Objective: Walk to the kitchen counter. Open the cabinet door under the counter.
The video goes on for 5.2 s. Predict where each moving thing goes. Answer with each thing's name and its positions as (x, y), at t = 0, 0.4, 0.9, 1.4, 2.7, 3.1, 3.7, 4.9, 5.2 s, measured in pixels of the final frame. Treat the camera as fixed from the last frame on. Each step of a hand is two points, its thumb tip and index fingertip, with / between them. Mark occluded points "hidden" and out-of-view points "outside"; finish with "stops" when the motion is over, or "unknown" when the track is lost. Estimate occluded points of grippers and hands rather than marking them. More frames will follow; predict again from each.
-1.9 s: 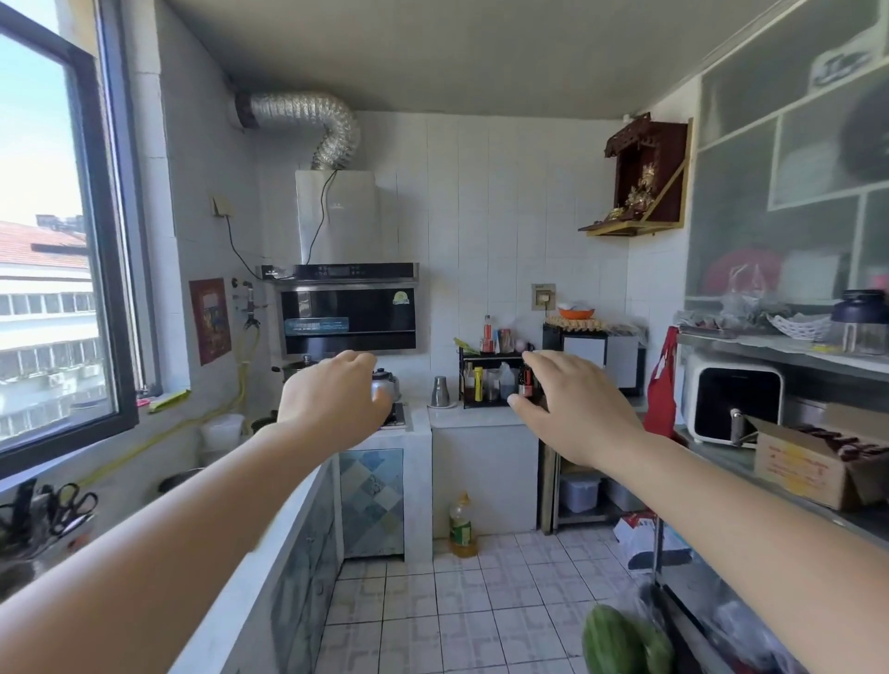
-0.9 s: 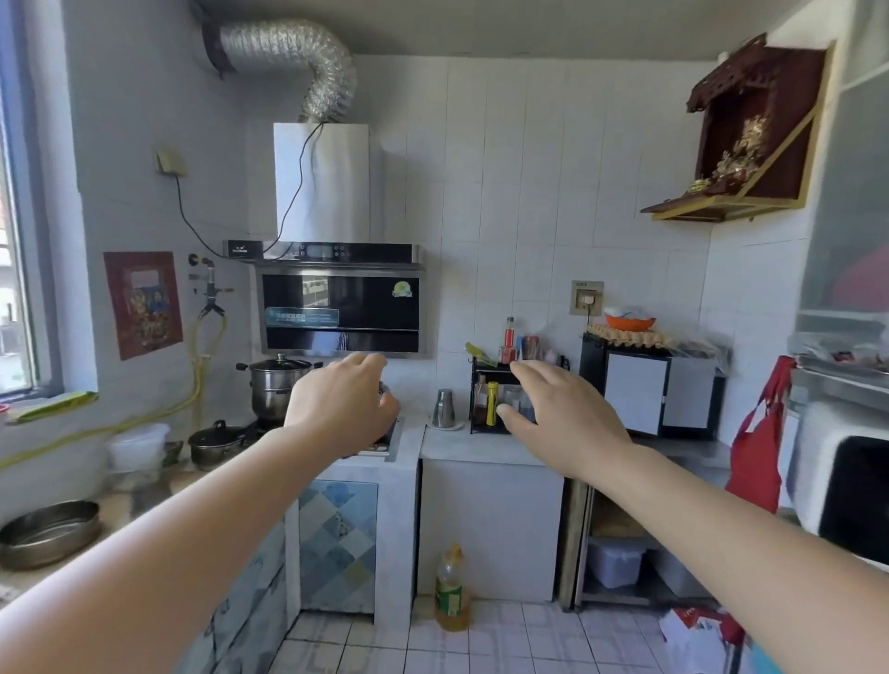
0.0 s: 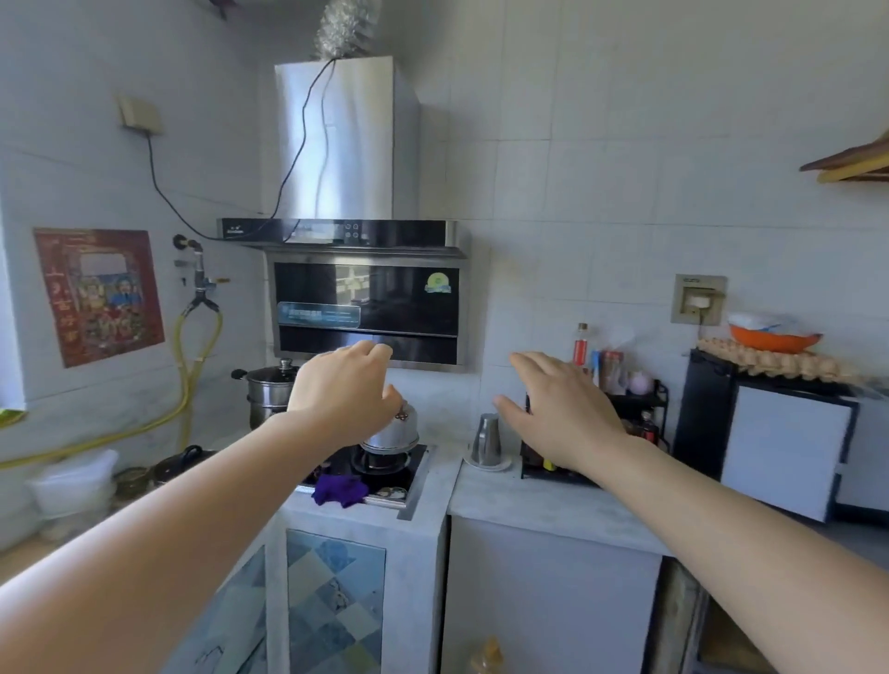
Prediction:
blue patterned cabinet door: (225, 616) (225, 616) (225, 616) (225, 616) (225, 616) (225, 616) (231, 644) (277, 634) (286, 632)
left hand: (391, 376)/(385, 355) (369, 375)/(355, 363) (208, 442)/(183, 428) (72, 496)/(44, 489) outside outside outside outside outside
right hand: (496, 388)/(510, 350) (452, 377)/(450, 351) (310, 414)/(302, 387) (174, 454)/(161, 421) outside outside outside outside outside

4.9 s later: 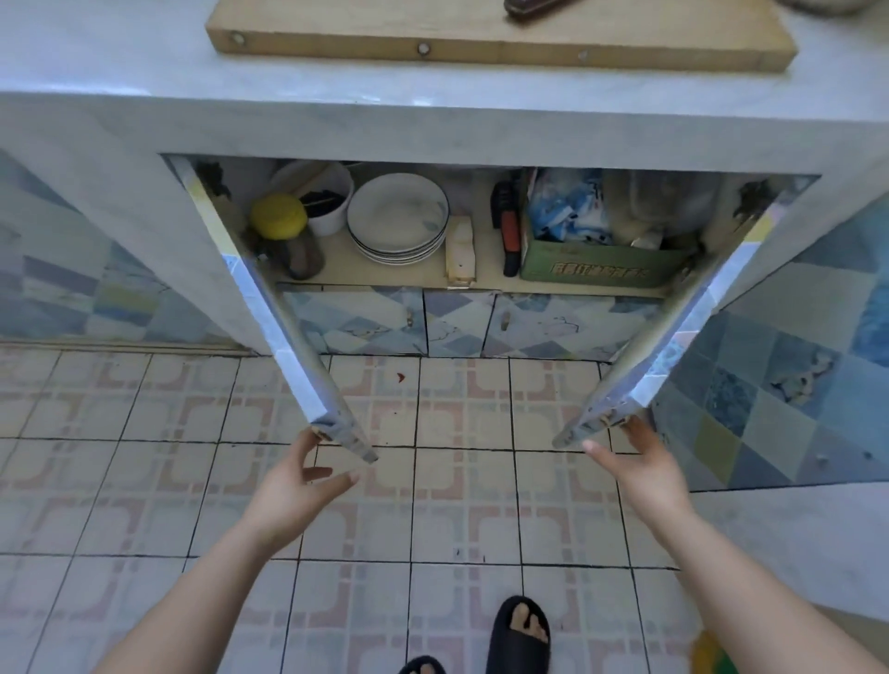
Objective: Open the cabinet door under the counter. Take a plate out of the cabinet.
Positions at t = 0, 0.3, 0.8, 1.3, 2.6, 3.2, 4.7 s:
blue patterned cabinet door: (271, 313) (254, 329) (244, 336) (235, 309) stops
blue patterned cabinet door: (678, 320) (688, 331) (702, 337) (692, 348) stops
left hand: (359, 475)/(338, 428) (317, 482)/(291, 452) (285, 473)/(272, 461) (390, 544)/(333, 520) (381, 271)/(350, 268) (370, 235)/(341, 232) (381, 248)/(367, 224)
right hand: (584, 437)/(611, 410) (626, 453)/(639, 441) (668, 474)/(677, 462) (566, 557)/(590, 515) (453, 272)/(469, 257) (438, 226)/(451, 219) (441, 234)/(440, 209)

